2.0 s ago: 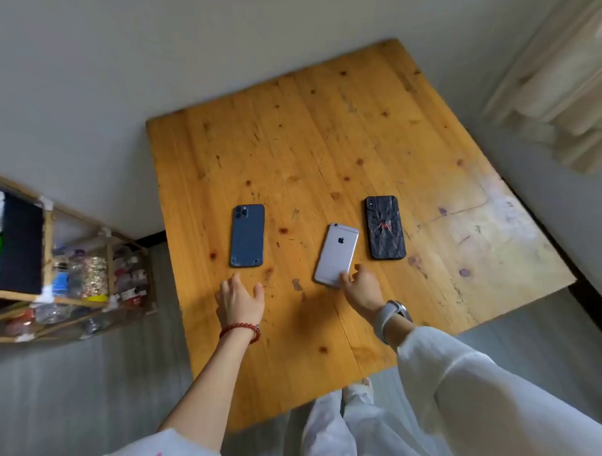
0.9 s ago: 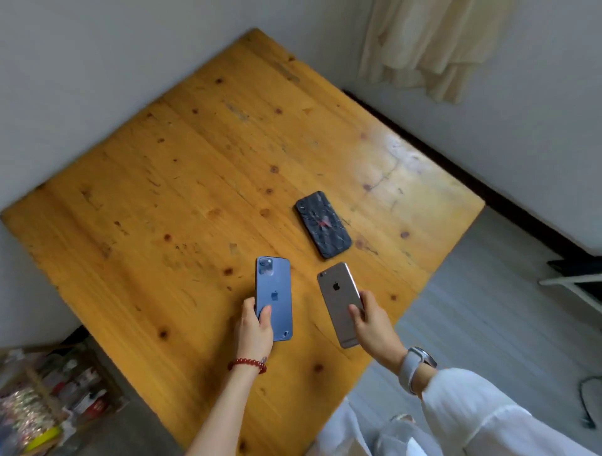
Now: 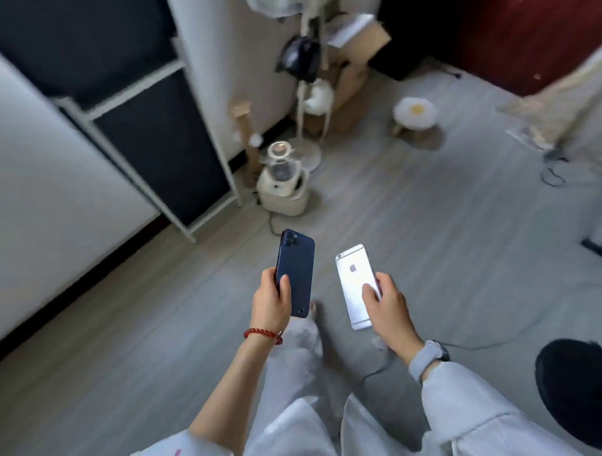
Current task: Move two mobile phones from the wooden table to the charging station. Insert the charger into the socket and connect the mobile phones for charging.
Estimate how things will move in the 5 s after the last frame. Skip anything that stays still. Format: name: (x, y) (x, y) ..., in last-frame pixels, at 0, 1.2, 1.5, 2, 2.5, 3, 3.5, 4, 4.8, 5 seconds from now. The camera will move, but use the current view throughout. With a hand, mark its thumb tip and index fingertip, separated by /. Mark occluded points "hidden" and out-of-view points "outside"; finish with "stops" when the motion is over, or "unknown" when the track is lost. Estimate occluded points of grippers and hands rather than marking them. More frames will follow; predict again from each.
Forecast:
dark blue phone: (295, 272) outside outside outside outside outside outside stops
silver phone: (357, 286) outside outside outside outside outside outside stops
left hand: (283, 275)/(284, 277) outside outside outside outside outside outside outside outside outside
right hand: (366, 285)/(365, 282) outside outside outside outside outside outside outside outside outside

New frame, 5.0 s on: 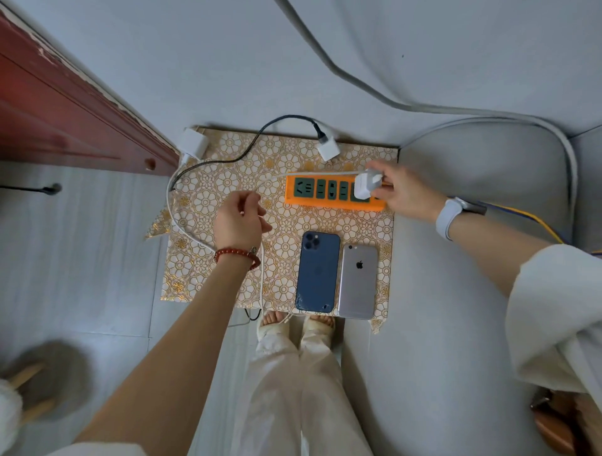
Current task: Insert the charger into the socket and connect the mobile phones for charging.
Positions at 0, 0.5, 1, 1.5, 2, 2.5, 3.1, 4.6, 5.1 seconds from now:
silver phone: (357, 281) (357, 281) (357, 281) (357, 281) (357, 281) (357, 281) (357, 281) (341, 272) (323, 257)
white charging cable: (262, 259) (261, 253) (257, 274) (293, 270) (336, 263) (267, 341) (273, 386) (262, 256) (262, 244)
left hand: (250, 192)/(259, 196) (249, 180)/(257, 182) (252, 189)/(261, 197) (272, 231)/(279, 238) (319, 339)/(330, 321) (186, 265)/(207, 267) (234, 340)/(238, 342) (327, 269)/(332, 265) (308, 256)/(312, 252)
right hand: (373, 193)/(364, 168) (367, 195)/(357, 172) (361, 193)/(354, 166) (298, 327)/(285, 287) (348, 250)/(338, 249) (333, 361)/(341, 379) (438, 273)/(439, 279) (387, 290)/(381, 302) (346, 302)/(335, 324)

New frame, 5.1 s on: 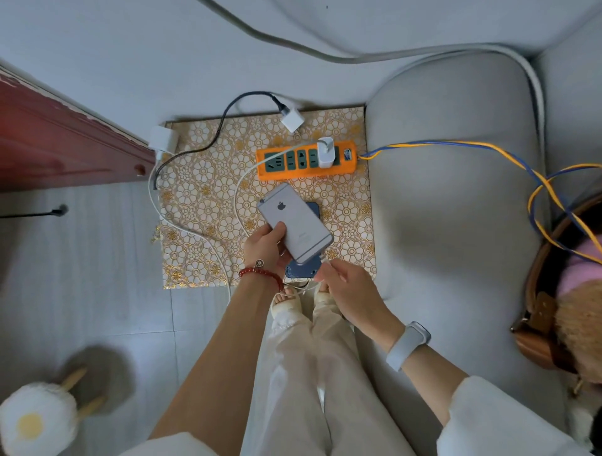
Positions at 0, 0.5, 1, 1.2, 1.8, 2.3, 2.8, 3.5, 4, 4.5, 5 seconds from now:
silver phone: (295, 223) (297, 225) (304, 222) (308, 224) (349, 231) (342, 234) stops
white charger plug: (164, 140) (164, 140) (164, 140) (164, 140) (164, 140) (164, 140) (164, 140) (164, 140) (164, 140) (204, 171) (293, 135)
white charging cable: (241, 221) (240, 222) (241, 222) (242, 222) (242, 231) (242, 231) (292, 190) (349, 265) stops
white charging cable: (199, 236) (199, 236) (199, 236) (199, 236) (199, 236) (199, 236) (199, 236) (199, 236) (210, 232) (174, 236) (200, 255)
left hand: (283, 225)/(288, 220) (286, 226)/(290, 222) (291, 225)/(295, 219) (295, 226)/(297, 219) (332, 236)/(339, 223) (297, 209)/(294, 199) (277, 213)/(286, 214) (174, 202)/(146, 186) (162, 178)/(156, 172) (155, 176)/(162, 171) (204, 198)/(209, 202)
right hand: (322, 260)/(312, 281) (328, 260)/(319, 284) (326, 261)/(322, 284) (324, 268)/(323, 293) (382, 263)/(375, 242) (365, 242)/(358, 224) (308, 151)/(297, 152) (294, 177)/(270, 143) (265, 179)/(255, 160) (195, 195)/(186, 149) (275, 141)/(277, 125)

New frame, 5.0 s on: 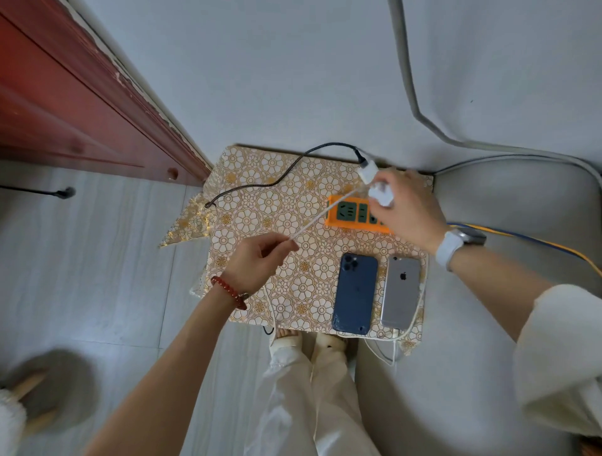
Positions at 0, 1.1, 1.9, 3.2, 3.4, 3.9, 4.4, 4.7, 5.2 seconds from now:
white charger plug: (381, 194) (386, 209) (377, 212) stops
white charging cable: (267, 296) (288, 277) (288, 276) (344, 324) (320, 356) (288, 392) (319, 355) (334, 384) (340, 354)
left hand: (291, 241)/(300, 248) (297, 195)/(306, 203) (291, 200)/(298, 206) (336, 364)/(350, 362) (290, 325)/(305, 337) (226, 337)/(234, 330) (274, 353)/(288, 352) (307, 388)/(295, 325) (253, 361)/(264, 348)
right hand: (369, 198)/(373, 183) (378, 221)/(387, 192) (365, 222)/(380, 197) (385, 276)/(368, 277) (334, 350)/(318, 351) (396, 378)/(398, 393) (378, 389)/(386, 410) (395, 397)/(393, 414) (421, 394)/(420, 414)

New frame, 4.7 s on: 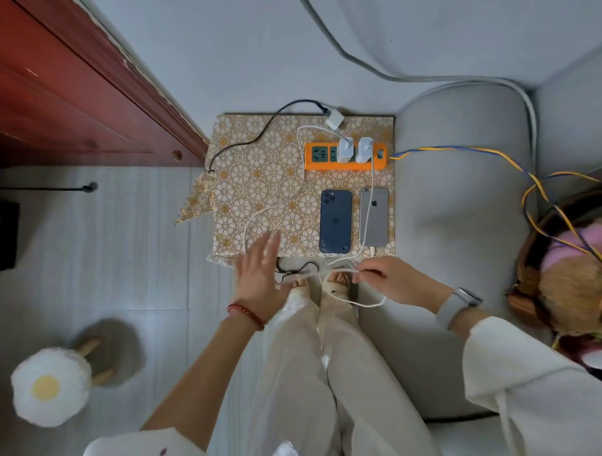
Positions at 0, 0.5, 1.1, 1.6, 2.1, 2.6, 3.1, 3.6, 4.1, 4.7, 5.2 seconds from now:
dark blue phone: (336, 221) (336, 221) (336, 221) (336, 221) (336, 221) (336, 221) (336, 221) (336, 221) (336, 221) (331, 220) (316, 227)
white charging cable: (315, 274) (312, 247) (332, 243) (335, 218) (326, 259) (335, 263) (341, 238) (339, 252) (325, 273) (319, 267) (325, 274)
left hand: (294, 275)/(279, 231) (252, 261)/(261, 254) (283, 256)/(290, 256) (286, 259)/(290, 265) (301, 260)/(308, 259) (285, 266)/(292, 266) (313, 236)/(322, 244) (340, 260)/(352, 265) (308, 262)/(313, 261) (316, 237)/(320, 230) (308, 236)/(305, 233)
right hand: (358, 272)/(358, 285) (377, 268)/(376, 280) (403, 247)/(407, 263) (414, 205)/(410, 202) (365, 224)/(355, 238) (409, 227)/(403, 225) (353, 258)/(349, 274) (376, 236)/(355, 240) (358, 224)/(351, 232) (342, 229)/(334, 234) (356, 232)/(347, 232)

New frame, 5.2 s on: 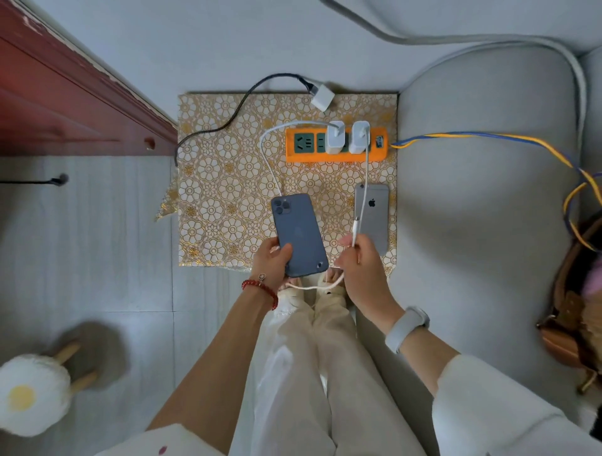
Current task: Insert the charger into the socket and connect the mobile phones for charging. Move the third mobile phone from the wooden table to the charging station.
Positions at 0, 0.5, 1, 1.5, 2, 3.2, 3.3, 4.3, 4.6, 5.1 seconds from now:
dark blue phone: (299, 235) (275, 215) (275, 214) (278, 212) (314, 229) (334, 215) (334, 215) hidden hidden hidden
white charging cable: (313, 287) (267, 149) (264, 150) (265, 146) (282, 205) (282, 205) (282, 205) hidden hidden hidden
left hand: (290, 246)/(287, 241) (269, 227)/(268, 223) (269, 226)/(268, 221) (277, 228)/(274, 222) (302, 243)/(303, 236) (281, 242)/(271, 225) (231, 257)/(221, 239) outside outside outside
right hand: (346, 244)/(336, 243) (301, 265)/(300, 283) (305, 262)/(300, 280) (306, 257)/(306, 282) (351, 250)/(350, 236) (352, 240)/(340, 229) (319, 247)/(308, 241) outside outside outside

